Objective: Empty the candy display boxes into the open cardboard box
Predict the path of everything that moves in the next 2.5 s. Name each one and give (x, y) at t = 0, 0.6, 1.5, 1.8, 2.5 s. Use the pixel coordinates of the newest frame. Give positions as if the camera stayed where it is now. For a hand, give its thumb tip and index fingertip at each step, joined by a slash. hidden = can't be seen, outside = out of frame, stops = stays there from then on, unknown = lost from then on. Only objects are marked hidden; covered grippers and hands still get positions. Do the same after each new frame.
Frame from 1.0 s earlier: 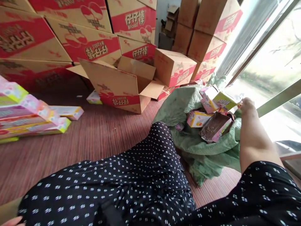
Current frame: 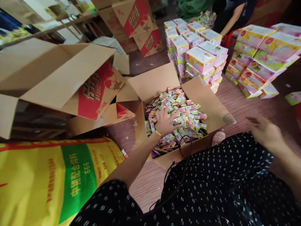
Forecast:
pile of green and pink candy packets: (176, 118) (171, 117) (166, 114) stops
left hand: (179, 125)/(177, 113) (170, 110)/(165, 104) (195, 118)/(193, 113) (192, 121)/(194, 116) (184, 103)/(181, 98)
right hand: (236, 120)/(234, 115) (193, 124)/(195, 114) (198, 119)/(199, 114) (192, 120)/(195, 113) (185, 130)/(183, 122)

